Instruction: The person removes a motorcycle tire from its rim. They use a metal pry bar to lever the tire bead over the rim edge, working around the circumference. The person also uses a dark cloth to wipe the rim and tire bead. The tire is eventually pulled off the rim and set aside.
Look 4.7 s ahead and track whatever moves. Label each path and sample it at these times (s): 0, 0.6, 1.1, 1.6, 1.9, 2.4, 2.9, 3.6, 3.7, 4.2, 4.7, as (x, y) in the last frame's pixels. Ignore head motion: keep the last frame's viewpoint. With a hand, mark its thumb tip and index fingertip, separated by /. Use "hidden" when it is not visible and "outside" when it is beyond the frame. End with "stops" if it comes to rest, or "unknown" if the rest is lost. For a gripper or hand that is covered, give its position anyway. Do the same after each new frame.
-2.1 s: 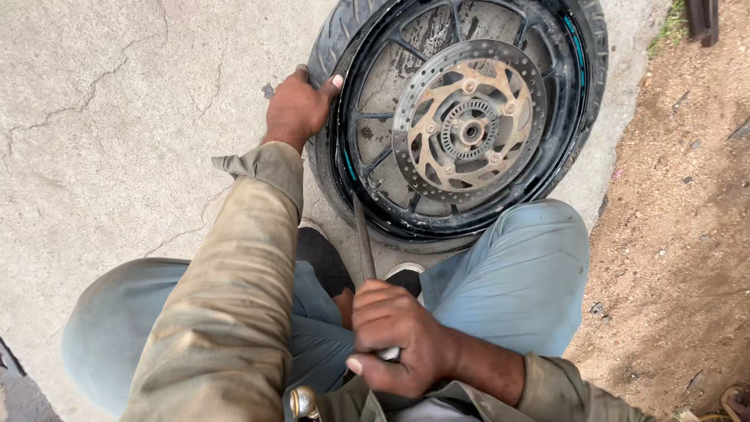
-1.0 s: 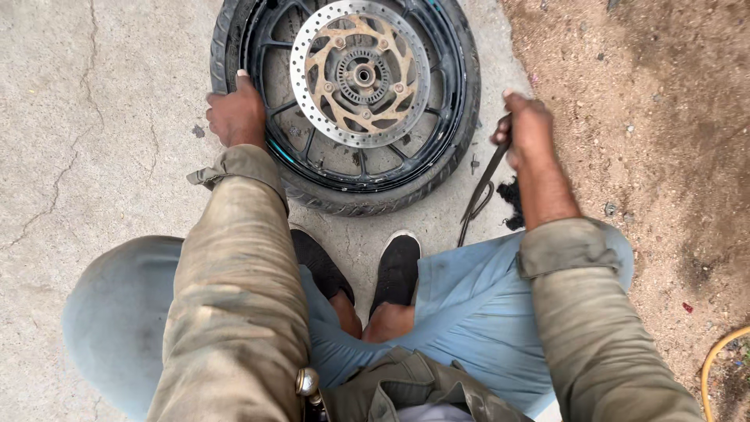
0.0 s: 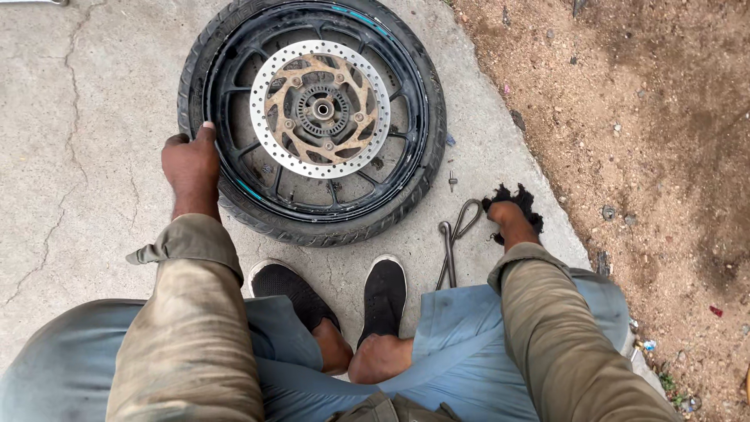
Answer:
motorcycle wheel with tire and brake disc: (313, 115) (313, 129) (355, 179) (355, 179) (355, 179) (304, 213) (282, 199) (264, 162) (265, 165) (284, 175) (294, 151)
black cloth rag: (514, 209) (632, 102) (190, 286) (200, 327) (239, 302) (198, 349) stops
left hand: (210, 125)/(187, 140) (186, 94)/(196, 108) (81, 230)/(156, 183) (161, 315)/(200, 286) (244, 303)/(246, 288) (261, 249)/(242, 269) (278, 261)/(241, 264) (276, 247)/(254, 259) (276, 246)/(254, 260) (279, 243)/(246, 254) (351, 228)/(334, 213)
right hand: (497, 204)/(510, 212) (647, 81)/(676, 69) (198, 272)/(192, 236) (208, 328)/(206, 307) (242, 290)/(247, 282) (309, 269)/(318, 265) (311, 254)/(329, 234) (284, 256)/(307, 224) (285, 253)/(308, 222) (340, 227)/(347, 205) (395, 218)/(416, 218)

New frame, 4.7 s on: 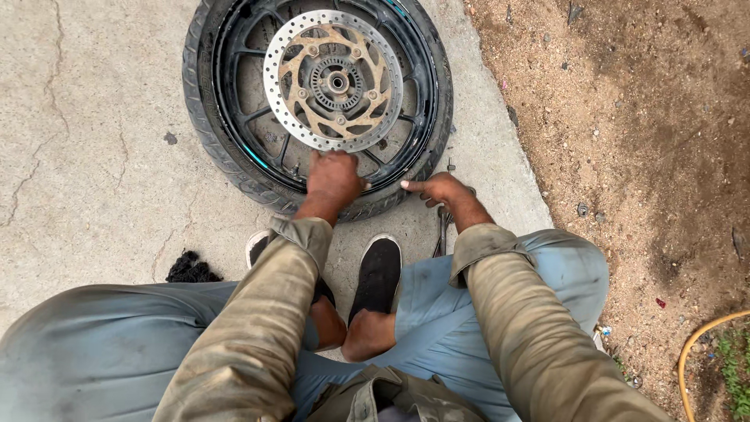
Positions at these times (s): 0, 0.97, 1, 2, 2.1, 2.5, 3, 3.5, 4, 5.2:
motorcycle wheel with tire and brake disc: (321, 89) (331, 61) (333, 59) (322, 79) (321, 55) outside outside outside outside outside
left hand: (364, 186)/(348, 171) (381, 179)/(360, 158) (379, 172)/(357, 152) (280, 35)/(269, 66) (274, 4)/(261, 39) outside outside outside outside outside
right hand: (405, 185)/(424, 190) (390, 177)/(411, 195) (391, 176)/(413, 193) (403, 65)/(387, 69) (415, 45)/(403, 49) outside (444, 7)/(441, 11) (372, 10)/outside outside outside

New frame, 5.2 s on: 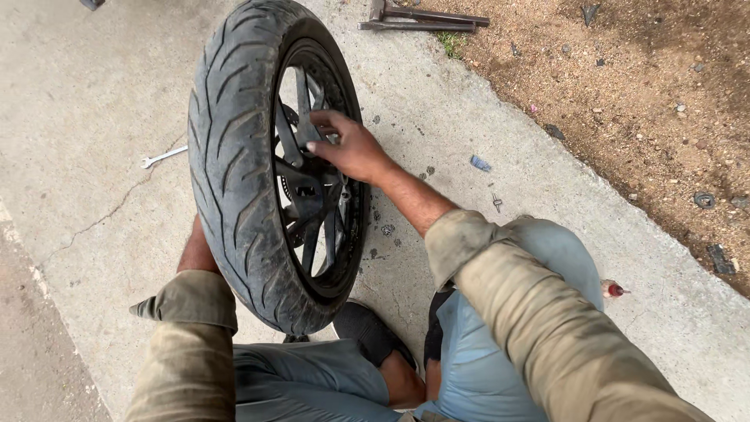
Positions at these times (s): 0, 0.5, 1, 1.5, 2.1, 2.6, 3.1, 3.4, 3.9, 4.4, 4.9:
motorcycle wheel with tire and brake disc: (281, 173) (303, 164) (321, 181) (307, 175) (269, 149) (243, 172) (248, 172) (245, 166) (264, 170) (315, 179) (334, 210)
left hand: (247, 158)/(262, 160) (216, 158)/(229, 164) (188, 236)/(173, 227) (301, 252)/(193, 215) (298, 207)/(245, 185) (264, 172)/(206, 178) (218, 192)/(188, 217) (168, 252)/(199, 265) (165, 251)/(237, 235) (273, 263)/(288, 279) (351, 271)/(329, 276)
right hand: (312, 146)/(316, 118) (296, 129)/(298, 143) (324, 121)/(318, 123) (313, 115)/(303, 118) (266, 139)/(274, 146) (279, 150)/(294, 151) (299, 79)/(320, 84) (284, 86)/(323, 107) (407, 106)/(384, 160) (448, 164)/(422, 193) (467, 211)/(445, 223)

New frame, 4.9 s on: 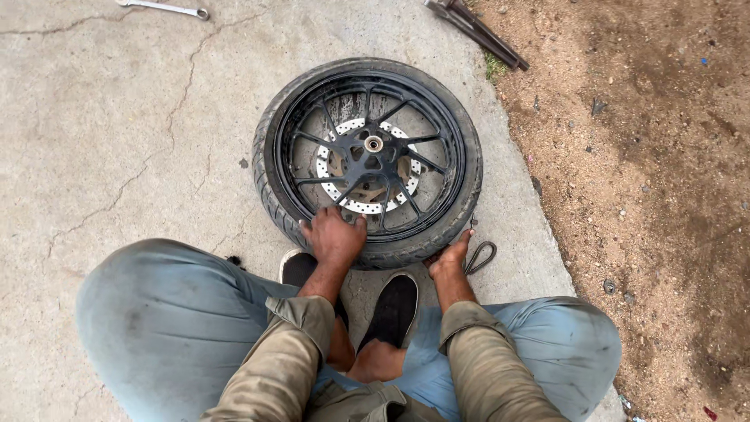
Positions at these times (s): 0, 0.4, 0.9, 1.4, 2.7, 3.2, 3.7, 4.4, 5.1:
motorcycle wheel with tire and brake disc: (368, 158) (363, 172) (363, 179) (360, 189) (369, 181) (377, 160) (361, 137) (357, 135) (361, 146)
left hand: (361, 221)/(334, 213) (369, 250)/(346, 236) (375, 265)/(354, 241) (379, 287)/(360, 266) (384, 279)/(364, 255) (393, 224)/(377, 213) (354, 113)/(331, 108) (349, 122)/(329, 121) (347, 124)/(330, 121)
right hand: (472, 230)/(441, 229) (466, 246)/(441, 248) (459, 252)/(430, 263) (413, 270)/(435, 284) (456, 226)/(469, 247) (473, 176)/(487, 193) (475, 134)/(476, 155) (472, 147)/(473, 161) (474, 144)/(477, 156)

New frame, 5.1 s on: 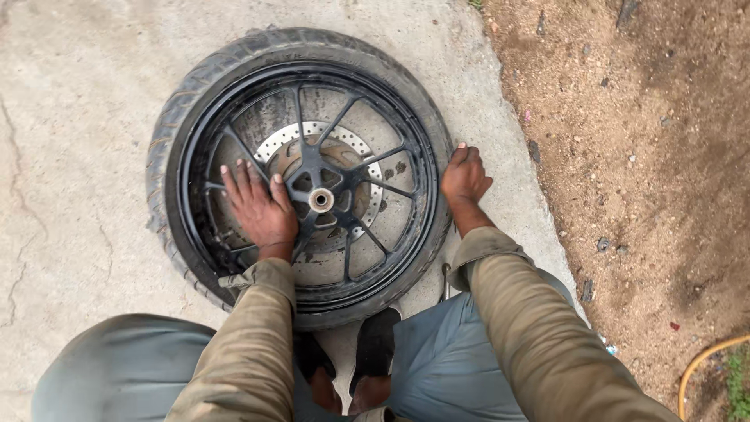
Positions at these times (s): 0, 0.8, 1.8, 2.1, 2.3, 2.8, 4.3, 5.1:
motorcycle wheel with tire and brake disc: (305, 184) (298, 174) (316, 166) (315, 163) (313, 164) (317, 168) (321, 156) (322, 147)
left hand: (275, 176)/(248, 162) (275, 163)/(250, 153) (280, 160)/(252, 152) (276, 160)/(261, 162) (277, 154)/(265, 166) (274, 308)/(257, 246) (386, 290)/(354, 252) (387, 287)/(350, 250)
right hand: (461, 146)/(464, 153) (418, 59)/(428, 82) (421, 47)/(436, 59) (413, 41)/(425, 50) (356, 157)/(364, 158) (308, 316)/(327, 261) (422, 266)/(408, 215) (412, 268)/(406, 209)

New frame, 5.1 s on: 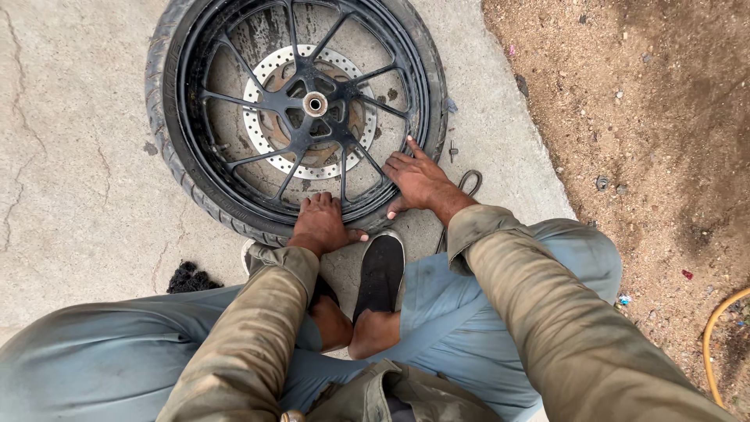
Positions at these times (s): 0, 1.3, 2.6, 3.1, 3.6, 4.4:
motorcycle wheel with tire and brake disc: (300, 102) (294, 103) (312, 84) (319, 82) (326, 84) (289, 88)
metal pry bar: hidden (465, 223) hidden hidden outside (506, 149)
left hand: (368, 239)/(333, 206) (372, 240)/(339, 210) (383, 211)/(350, 184) (381, 207)/(349, 183) (381, 207)/(350, 185) (378, 210)/(341, 184)
right hand: (393, 221)/(386, 165) (461, 174)/(463, 184) unknown

